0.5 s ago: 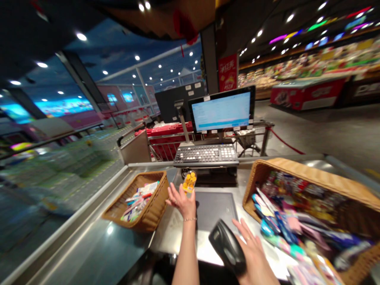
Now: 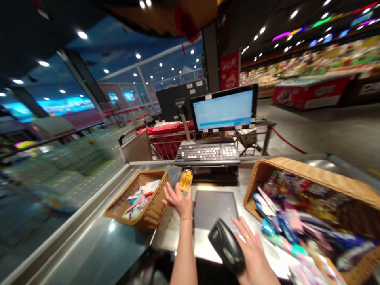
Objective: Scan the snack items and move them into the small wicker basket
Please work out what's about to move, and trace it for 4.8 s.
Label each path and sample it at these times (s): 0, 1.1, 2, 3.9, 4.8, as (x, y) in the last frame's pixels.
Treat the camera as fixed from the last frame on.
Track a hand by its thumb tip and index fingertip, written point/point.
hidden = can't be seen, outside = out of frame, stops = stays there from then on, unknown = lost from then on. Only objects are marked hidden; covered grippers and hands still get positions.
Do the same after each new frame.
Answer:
small yellow candy pack: (186, 180) (177, 182) (168, 187) (148, 191) (150, 190)
black handheld barcode scanner: (227, 245) (225, 247) hidden hidden (218, 249)
left hand: (187, 187)/(178, 184) (178, 188)/(170, 186) (169, 191)/(160, 190) (150, 196)/(139, 195) (156, 195)/(147, 192)
right hand: (236, 263)/(223, 234) (227, 259)/(220, 238) unknown

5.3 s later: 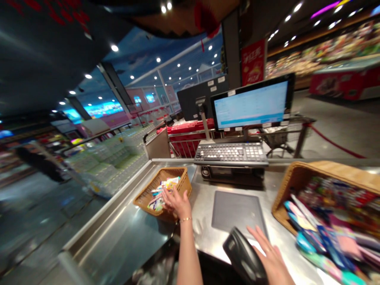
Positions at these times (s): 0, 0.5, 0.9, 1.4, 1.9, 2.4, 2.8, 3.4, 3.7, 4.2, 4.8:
black handheld barcode scanner: (244, 255) (247, 255) (249, 256) (254, 256) (260, 255) (264, 254) (268, 254) (274, 255) (276, 255) (279, 256) (285, 257)
left hand: (184, 190)/(175, 185) (190, 188)/(181, 184) (195, 187)/(186, 183) (202, 187)/(194, 182) (210, 186)/(202, 179) (216, 187)/(208, 179) (223, 188)/(215, 180) (235, 192)/(228, 181) (238, 193)/(231, 182) (247, 198)/(241, 185) (263, 205)/(258, 191)
right hand: (249, 266)/(240, 243) (250, 268)/(244, 244) (250, 267)/(246, 243) (256, 270)/(249, 241) (269, 275)/(255, 241) (273, 273)/(258, 240) (278, 270)/(263, 238) (281, 268)/(268, 237) (283, 269)/(271, 241) (287, 271)/(274, 242) (292, 272)/(278, 242)

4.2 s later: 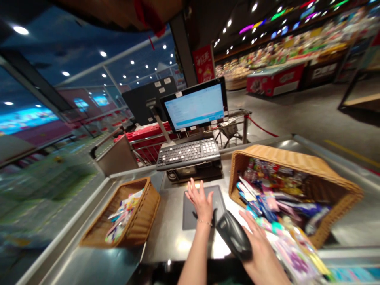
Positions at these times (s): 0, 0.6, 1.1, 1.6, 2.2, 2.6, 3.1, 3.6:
black handheld barcode scanner: (234, 235) (238, 234) (244, 231) (253, 226) (258, 222) (261, 221) (258, 223) (251, 224)
left hand: (209, 191)/(202, 182) (221, 194)/(215, 183) (240, 194)/(235, 181) (254, 194)/(252, 180) (266, 189)/(262, 180) (270, 187)/(263, 182) (267, 188)/(263, 182) (250, 189)/(249, 182)
right hand: (240, 245)/(230, 224) (244, 244)/(233, 223) (251, 238)/(240, 218) (258, 232)/(250, 216) (262, 228)/(254, 212) (265, 227)/(257, 214) (261, 229)/(255, 213) (253, 230)/(247, 212)

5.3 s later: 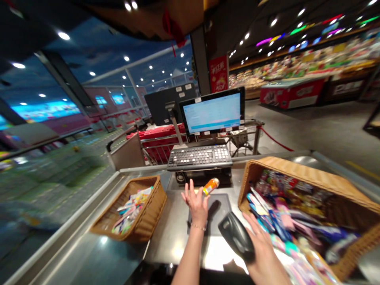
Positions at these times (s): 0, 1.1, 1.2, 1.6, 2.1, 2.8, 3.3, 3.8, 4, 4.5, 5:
small orange candy bottle: (210, 186) (202, 187) (200, 187) (194, 188) (187, 187) (169, 188) (163, 191) (155, 193) (154, 194) (145, 197) (132, 213)
black handheld barcode scanner: (236, 237) (232, 240) (232, 241) (231, 242) (230, 242) stops
left hand: (205, 195)/(203, 189) (197, 196)/(194, 190) (196, 196)/(193, 190) (190, 196)/(188, 191) (184, 196)/(181, 191) (168, 196)/(163, 194) (162, 198)/(157, 196) (154, 201)/(149, 200) (152, 202)/(147, 201) (144, 204)/(139, 203) (151, 202)/(143, 198)
right hand: (240, 249)/(233, 225) (235, 253)/(228, 226) (234, 254)/(227, 228) (235, 254)/(226, 231) (236, 254)/(226, 230) (237, 255)/(227, 233) (236, 257)/(227, 236) (237, 257)/(226, 234) (239, 258)/(226, 234) (233, 255)/(225, 234) (237, 257)/(225, 233)

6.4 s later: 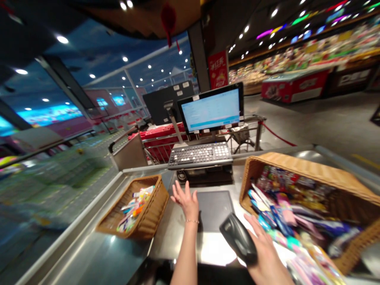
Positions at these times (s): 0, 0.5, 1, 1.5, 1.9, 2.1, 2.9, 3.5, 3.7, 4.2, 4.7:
long pink candy pack: (285, 207) (285, 207) (285, 207) (285, 207) (285, 207) (285, 207) (285, 207) (285, 207) (277, 204) (263, 197) (233, 207)
black handheld barcode scanner: (239, 238) (241, 237) (243, 237) (246, 236) (249, 236) (251, 235) (258, 234) (260, 233) (259, 233) (258, 232) (253, 234)
left hand: (193, 190)/(188, 182) (201, 190)/(197, 181) (210, 191)/(206, 181) (223, 193)/(221, 182) (239, 200)/(238, 187) (247, 204)/(246, 191) (275, 217)/(274, 200) unknown
right hand: (244, 250)/(235, 228) (247, 250)/(237, 228) (250, 251)/(238, 227) (257, 252)/(243, 226) (257, 247)/(244, 221) (259, 246)/(247, 220) (265, 242)/(258, 213) (265, 243)/(257, 219) unknown

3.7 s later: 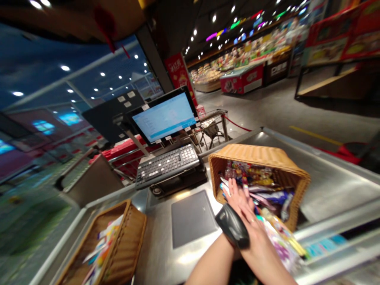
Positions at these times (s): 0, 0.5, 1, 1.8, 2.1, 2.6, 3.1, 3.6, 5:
long pink candy pack: (242, 191) (231, 188) (209, 207) (207, 208) (205, 206) (195, 200) (191, 199) hidden (179, 202)
black handheld barcode scanner: (231, 226) (229, 227) (226, 229) (224, 230) (222, 230) (220, 232) (219, 233) (217, 234) (215, 239)

